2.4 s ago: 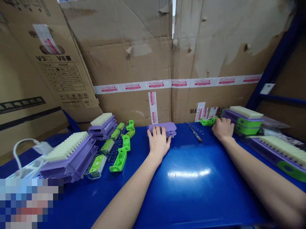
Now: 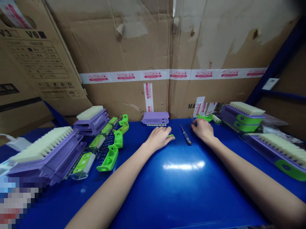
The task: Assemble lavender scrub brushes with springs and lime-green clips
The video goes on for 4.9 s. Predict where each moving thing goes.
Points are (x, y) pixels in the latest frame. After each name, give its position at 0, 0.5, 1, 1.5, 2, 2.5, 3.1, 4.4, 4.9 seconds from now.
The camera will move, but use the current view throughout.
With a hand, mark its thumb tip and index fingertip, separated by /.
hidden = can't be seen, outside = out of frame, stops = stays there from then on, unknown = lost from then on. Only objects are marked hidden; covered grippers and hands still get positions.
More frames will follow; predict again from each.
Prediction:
small flat lime-green plate: (171, 136) (168, 133) (165, 127) (166, 127) (166, 127) (166, 127) (167, 128) stops
metal coil spring: (189, 127) (188, 111) (175, 118) (176, 119) (183, 122) hidden hidden (185, 119) (188, 121)
small dark screwdriver: (186, 136) (186, 136) (185, 133) (183, 130) (186, 129) hidden hidden (202, 126) (202, 126)
left hand: (175, 138)/(169, 135) (171, 132)/(168, 135) (167, 127)/(166, 131) (167, 127)/(166, 132) (168, 128)/(166, 132) (167, 128)/(166, 132) (167, 128)/(167, 132) (168, 130)/(164, 124) (175, 131)/(172, 127)
right hand: (193, 125)/(194, 124) (194, 119)/(192, 115) (178, 125)/(178, 124) (179, 125)/(180, 119) (190, 130)/(191, 127) (200, 124)/(203, 121) (201, 123)/(203, 121) (176, 121)/(178, 125) (179, 122)/(181, 124)

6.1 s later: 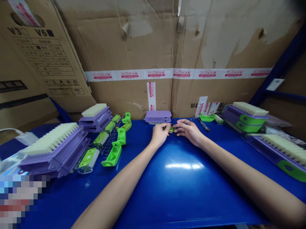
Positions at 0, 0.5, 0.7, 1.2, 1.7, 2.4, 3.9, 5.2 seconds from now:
metal coil spring: (188, 121) (187, 127) (185, 127) (186, 127) (184, 128) (184, 130) (183, 126) (184, 128)
left hand: (171, 125)/(173, 124) (169, 126)/(172, 122) (169, 127)/(172, 123) (170, 128)/(168, 123) (170, 128)/(171, 121) (172, 130)/(172, 121) (171, 132)/(173, 123) (174, 134)/(180, 129)
right hand: (177, 124)/(178, 123) (171, 130)/(171, 124) (171, 130)/(171, 126) (170, 130)/(172, 126) (170, 131)/(171, 127) (171, 132)/(169, 128) (171, 131)/(170, 130) (172, 133)/(171, 131)

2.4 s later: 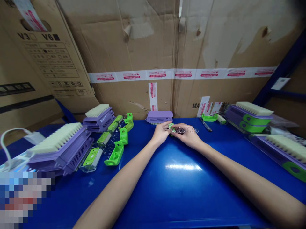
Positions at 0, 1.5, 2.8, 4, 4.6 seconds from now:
metal coil spring: (185, 130) (184, 125) (185, 128) (177, 130) (183, 124)
left hand: (173, 130)/(173, 121) (173, 131)/(175, 123) (176, 134)/(181, 129) (170, 131)/(172, 122) (167, 128)/(168, 122)
right hand: (172, 132)/(170, 128) (172, 131)/(171, 130) (173, 133)/(172, 131) (172, 135)/(170, 125) (176, 124)/(175, 123)

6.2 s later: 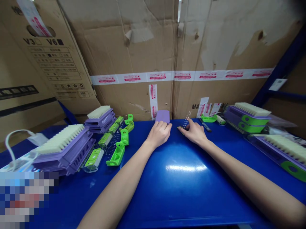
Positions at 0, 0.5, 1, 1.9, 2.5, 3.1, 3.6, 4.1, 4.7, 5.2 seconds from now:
lavender scrub brush: (163, 120) (162, 119) (158, 122) (156, 125) (155, 121) (151, 124) (154, 123) (162, 126) (164, 128) (163, 130)
lime-green end clip: (208, 118) (206, 119) (206, 117) (206, 111) (205, 116) (199, 124) (200, 113) (178, 127) stops
left hand: (169, 130)/(170, 125) (166, 128)/(166, 121) (171, 131)/(169, 122) (170, 131)/(163, 121) (161, 123)/(160, 123) (166, 123)/(153, 120) (163, 127)/(153, 114) (170, 133)/(163, 117) (175, 138)/(167, 117) (171, 136)/(168, 121)
right hand: (179, 127)/(185, 119) (202, 118)/(202, 116) (199, 121)/(199, 117) (200, 114)/(198, 105) (208, 111)/(208, 106) (194, 118)/(196, 117) (202, 111)/(202, 104) (180, 123)/(177, 118) (180, 123)/(177, 120) (178, 125)/(174, 120)

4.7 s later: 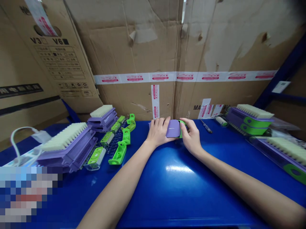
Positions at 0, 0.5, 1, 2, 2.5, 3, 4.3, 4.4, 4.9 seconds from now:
left hand: (176, 138)/(169, 118) (172, 136)/(170, 122) (176, 140)/(175, 127) (178, 137)/(173, 122) (174, 137)/(174, 122) (174, 137)/(174, 120) (177, 137)/(178, 119) stops
right hand: (182, 123)/(179, 120) (181, 126)/(176, 120) (180, 126)/(174, 120) (176, 128)/(174, 119) (176, 128)/(174, 119) (176, 127)/(175, 118) (180, 123)/(178, 118) (180, 124)/(177, 118) (172, 130)/(175, 120)

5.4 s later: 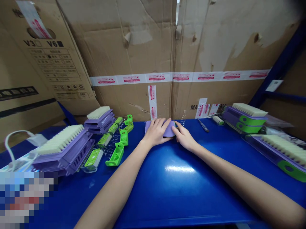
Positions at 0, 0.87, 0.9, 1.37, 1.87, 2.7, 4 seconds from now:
lavender scrub brush: (161, 129) (158, 124) (158, 124) (158, 127) (158, 123) (159, 124) (157, 126)
small flat lime-green plate: hidden (181, 131) (181, 131) (177, 129) (173, 131) (175, 132) (185, 133)
metal coil spring: (184, 119) (184, 119) (184, 119) (178, 119) (176, 120) (175, 119) (175, 125)
lime-green end clip: (175, 126) hidden hidden hidden (153, 115) (149, 126) hidden
left hand: (172, 137)/(171, 119) (168, 131)/(163, 117) (168, 131)/(162, 117) (167, 133)/(165, 117) (159, 119)/(149, 108) (147, 119)/(142, 118) (169, 133)/(164, 120)
right hand: (172, 126)/(171, 120) (184, 120)/(189, 113) (182, 122)/(187, 115) (178, 132)/(177, 123) (177, 133)/(175, 132) (174, 134)/(174, 130) (181, 124)/(179, 128)

